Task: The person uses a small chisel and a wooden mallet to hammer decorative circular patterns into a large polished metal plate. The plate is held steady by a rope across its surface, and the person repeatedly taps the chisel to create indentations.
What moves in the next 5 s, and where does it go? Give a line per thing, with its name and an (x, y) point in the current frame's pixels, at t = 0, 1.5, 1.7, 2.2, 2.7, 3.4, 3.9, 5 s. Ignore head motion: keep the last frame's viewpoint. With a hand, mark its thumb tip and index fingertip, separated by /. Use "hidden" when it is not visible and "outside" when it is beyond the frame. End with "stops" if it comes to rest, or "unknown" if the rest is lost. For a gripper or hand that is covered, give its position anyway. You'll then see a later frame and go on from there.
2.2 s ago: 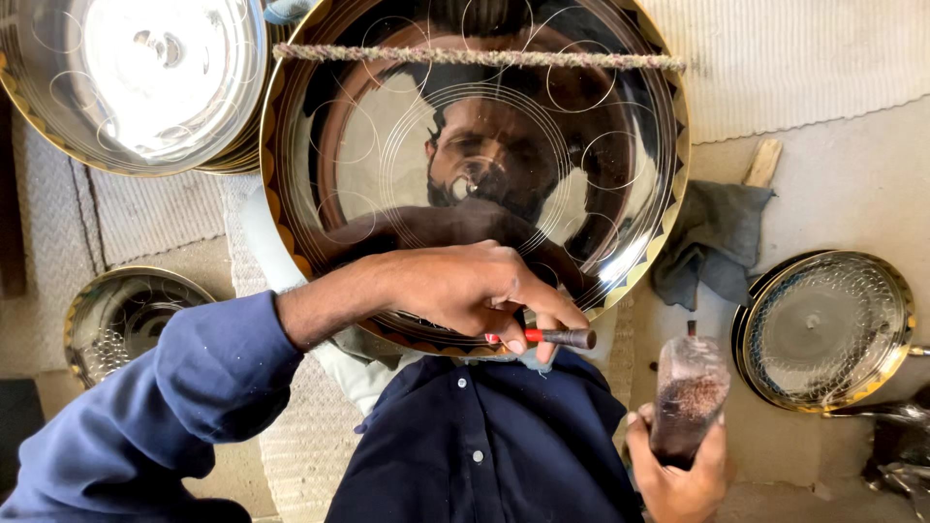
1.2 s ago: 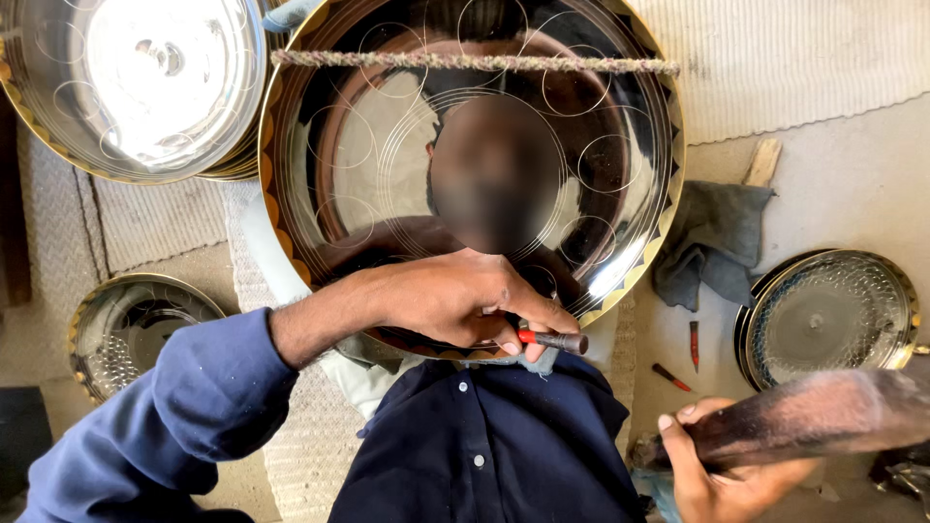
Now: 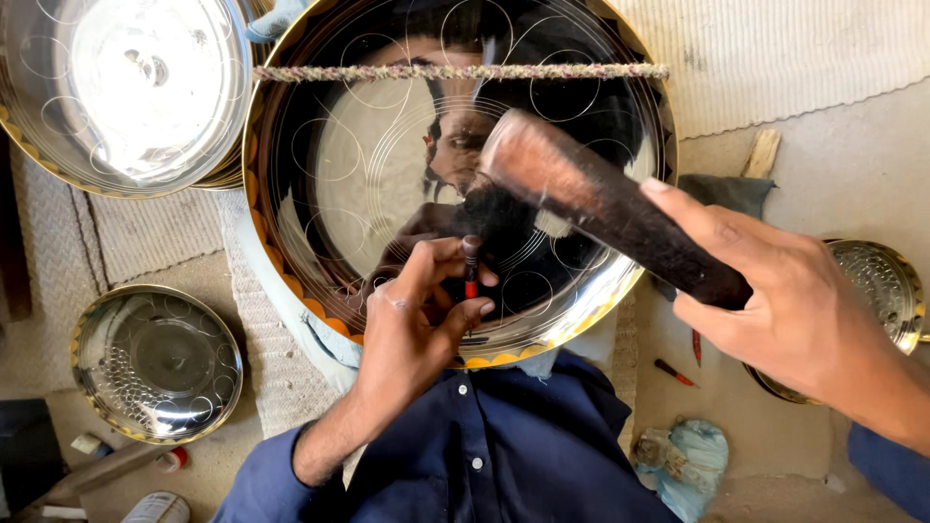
small chisel with red band: (471, 273) (480, 280) (505, 280) (549, 324) (549, 354) (545, 345) (540, 307) (457, 280)
dark wooden mallet: (610, 211) (594, 249) (614, 256) (694, 326) (666, 393) (649, 366) (743, 329) (567, 245)
left hand: (484, 305)/(467, 249) (492, 299)/(476, 243) (502, 305)/(509, 247) (520, 335)/(588, 303) (514, 359)/(588, 344) (518, 358)/(585, 328) (507, 325)/(567, 289) (477, 293)/(447, 254)
right hand: (679, 293)/(649, 171) (681, 304)/(634, 204) (688, 323)/(658, 219) (668, 379)/(735, 316) (653, 400)/(714, 382) (665, 402)/(694, 377) (674, 362)/(737, 326) (709, 275)/(594, 207)

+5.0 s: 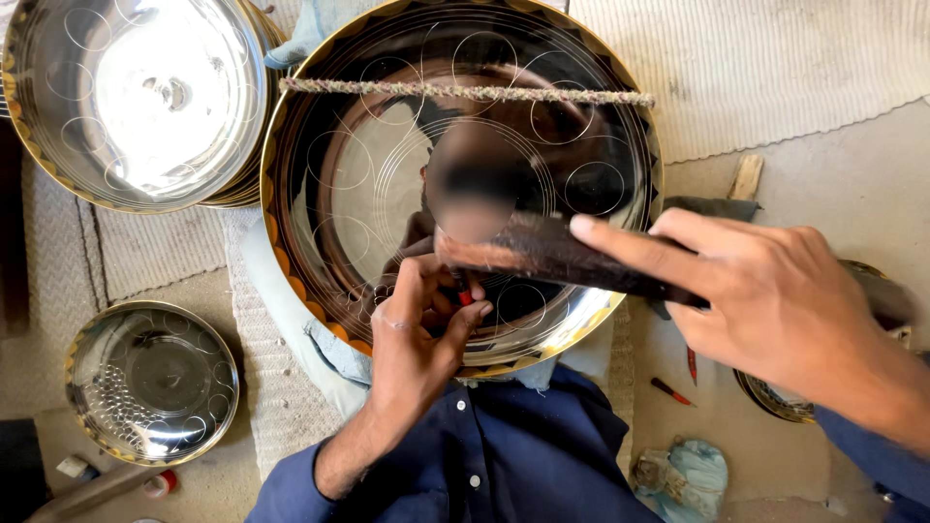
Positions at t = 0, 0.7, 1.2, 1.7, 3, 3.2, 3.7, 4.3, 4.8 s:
small chisel with red band: (464, 289) (373, 271) (366, 228) (201, 27) (265, 83) (266, 76) (271, 98) (450, 247) (459, 252)
dark wooden mallet: (567, 256) (697, 164) (691, 261) (691, 188) (629, 312) (697, 219) (765, 92) (719, 256) (773, 202)
large polished gold-rimmed metal plate: (462, 186) (462, 192) (470, 197) (472, 178) (491, 161) (483, 172) (468, 199) (453, 186) (453, 186)
braided rope: (465, 92) (465, 92) (465, 92) (465, 92) (463, 128) (469, 123) (477, 136) (455, 134) (455, 134)
left hand: (482, 302)/(455, 264) (401, 278)/(350, 256) (381, 244)/(359, 221) (229, 80)/outside (278, 123)/(243, 55) (278, 119)/(250, 56) (259, 118)/(251, 74) (468, 271)/(444, 222) (472, 271)/(449, 230)
right hand: (700, 283)/(592, 219) (650, 245)/(742, 160) (619, 302)/(697, 247) (639, 221)/(673, 183) (614, 250)/(620, 232) (652, 241)/(673, 210) (674, 181)/(703, 152) (629, 320)/(670, 282) (687, 312)/(763, 246)

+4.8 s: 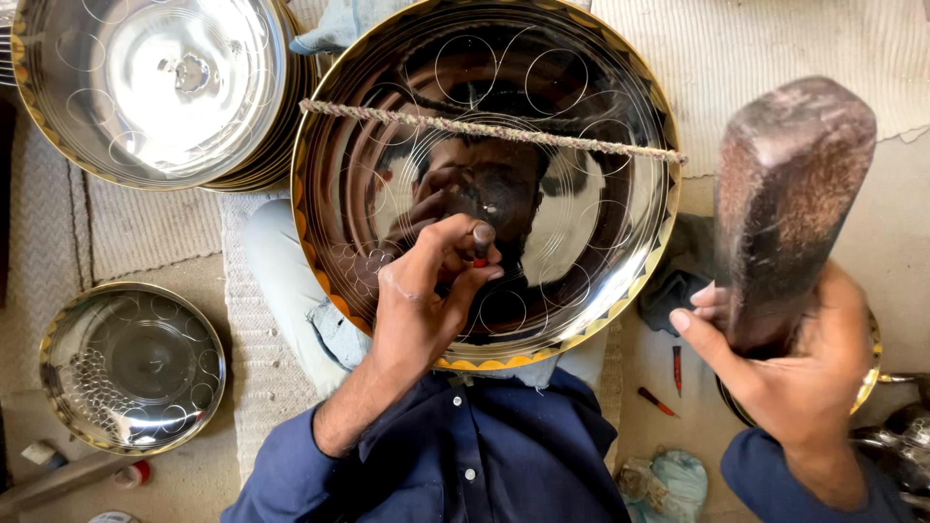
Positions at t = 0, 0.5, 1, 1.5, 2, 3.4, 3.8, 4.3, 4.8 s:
small chisel with red band: (481, 247) (474, 245) (511, 250) (519, 263) (529, 268) (492, 248) (462, 254) (461, 254) (468, 271)
dark wooden mallet: (785, 218) (843, 221) (633, 229) (617, 258) (659, 249) (628, 222) (585, 202) (582, 199) (581, 244)
left hand: (491, 267)/(475, 225) (488, 266)/(466, 224) (500, 273)/(513, 222) (503, 283)/(541, 233) (493, 283)/(545, 237) (484, 268)/(495, 224) (473, 270)/(453, 231) (473, 272)/(450, 232) (477, 276)/(453, 239)
right hand: (696, 318)/(773, 258) (710, 308)/(750, 260) (685, 305)/(681, 203) (671, 319)/(680, 235) (664, 323)/(698, 233) (673, 299)/(670, 212) (673, 273)/(618, 177) (689, 275)/(609, 186) (695, 285)/(620, 209)

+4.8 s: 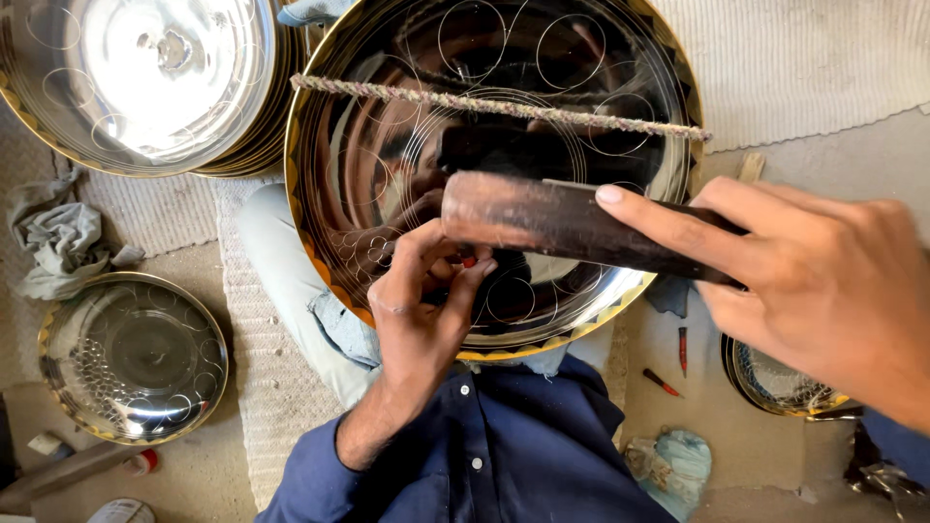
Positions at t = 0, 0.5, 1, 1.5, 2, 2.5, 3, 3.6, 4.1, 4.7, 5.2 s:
small chisel with red band: (468, 259) (424, 283) (476, 250) (532, 278) (541, 289) (544, 294) (515, 268) (451, 281) (451, 261) (470, 256) (496, 264)
dark wooden mallet: (589, 228) (725, 142) (725, 307) (749, 301) (796, 383) (641, 307) (654, 252) (572, 239) (605, 173) (596, 190) (610, 248)
left hand: (478, 263)/(452, 226) (441, 257)/(423, 252) (489, 277)/(477, 222) (504, 295)/(551, 252) (519, 306)/(572, 266) (512, 311)/(566, 272) (487, 292)/(526, 243) (467, 286)/(438, 249) (476, 279)/(440, 243) (483, 277)/(459, 233) (499, 283)/(501, 231)
right hand: (709, 270)/(631, 192) (661, 234)/(746, 185) (615, 312)/(697, 276) (642, 354)/(687, 325) (696, 374)/(835, 344) (647, 362)/(688, 300) (671, 333)/(671, 254) (688, 285)/(603, 186) (703, 239)/(684, 137) (685, 275)/(623, 172) (692, 305)/(661, 203)

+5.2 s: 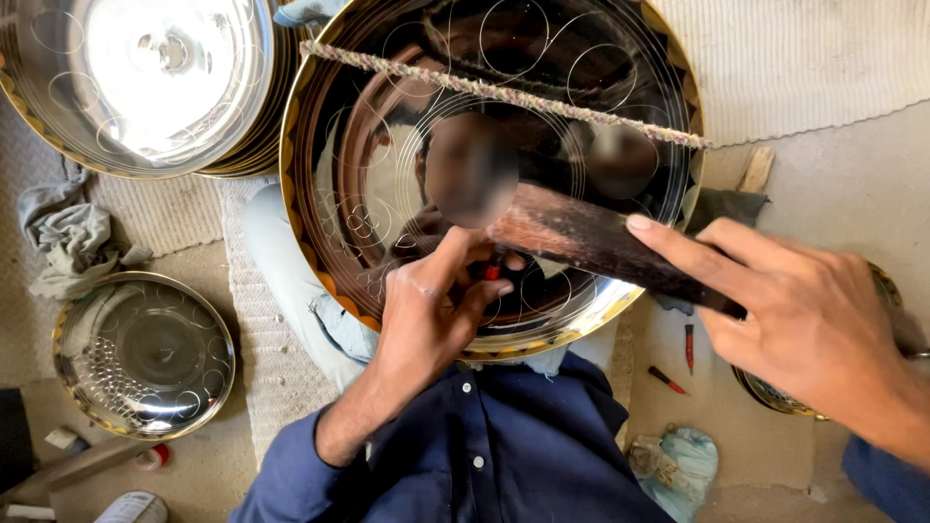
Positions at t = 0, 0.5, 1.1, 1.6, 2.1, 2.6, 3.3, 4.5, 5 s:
small chisel with red band: (494, 263) (550, 297) (558, 325) (563, 309) (555, 296) (505, 255) (451, 257) hidden (475, 249)
dark wooden mallet: (610, 247) (695, 308) (633, 365) (755, 389) (657, 322) (665, 221) (580, 131) (540, 240) (607, 194)
left hand: (497, 282)/(498, 230) (524, 312)/(578, 279) (510, 319)/(596, 321) (528, 314)/(599, 301) (523, 297)/(590, 288) (487, 273)/(512, 235) (466, 270)/(446, 236) (462, 276)/(424, 268) (489, 267)/(471, 230)
right hand: (694, 305)/(662, 201) (648, 358)/(704, 301) (622, 374)/(678, 365) (662, 370)/(776, 366) (645, 354)/(687, 320) (691, 304)/(696, 213) (697, 244)/(647, 133) (691, 243)/(558, 196) (711, 271)/(641, 158)

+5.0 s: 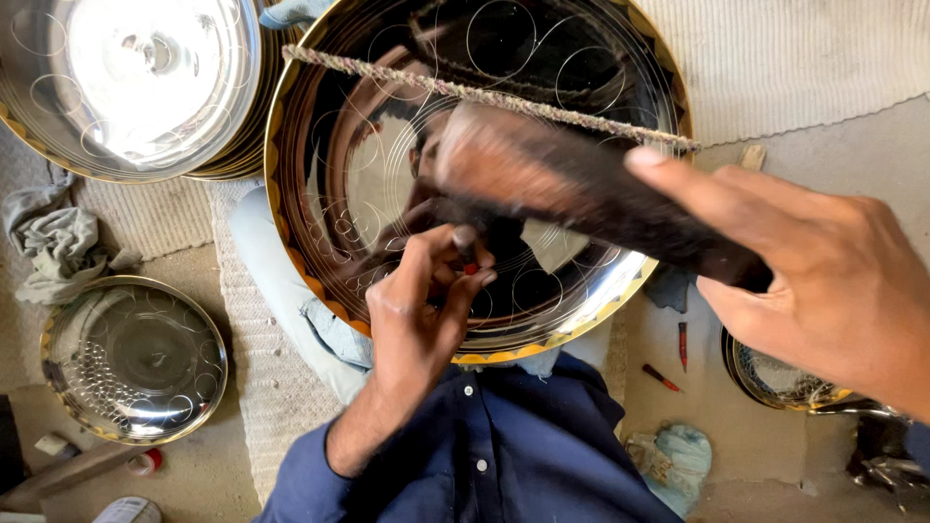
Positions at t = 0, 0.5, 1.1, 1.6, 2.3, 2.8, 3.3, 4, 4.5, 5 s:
small chisel with red band: (466, 251) (522, 273) (543, 293) (466, 252) (508, 256) (556, 302) (573, 323) (568, 287) (547, 304) (539, 300)
dark wooden mallet: (599, 195) (628, 281) (629, 304) (616, 245) (657, 223) (651, 321) (663, 360) (670, 359) (704, 351) (661, 328)
left hand: (481, 269)/(462, 233) (501, 287)/(544, 244) (496, 298)/(565, 279) (483, 275)/(455, 226) (503, 279)/(515, 228) (517, 315)/(583, 283) (538, 318)/(622, 322) (530, 308)/(595, 270) (518, 312)/(589, 288) (486, 298)/(560, 284)
right hand: (703, 272)/(631, 159) (681, 324)/(712, 263) (654, 349)/(696, 290) (710, 290)/(686, 232) (702, 302)/(693, 200) (664, 366)/(718, 306) (628, 390)/(695, 361) (630, 391)/(703, 358) (651, 375)/(734, 352) (642, 370)/(679, 321)

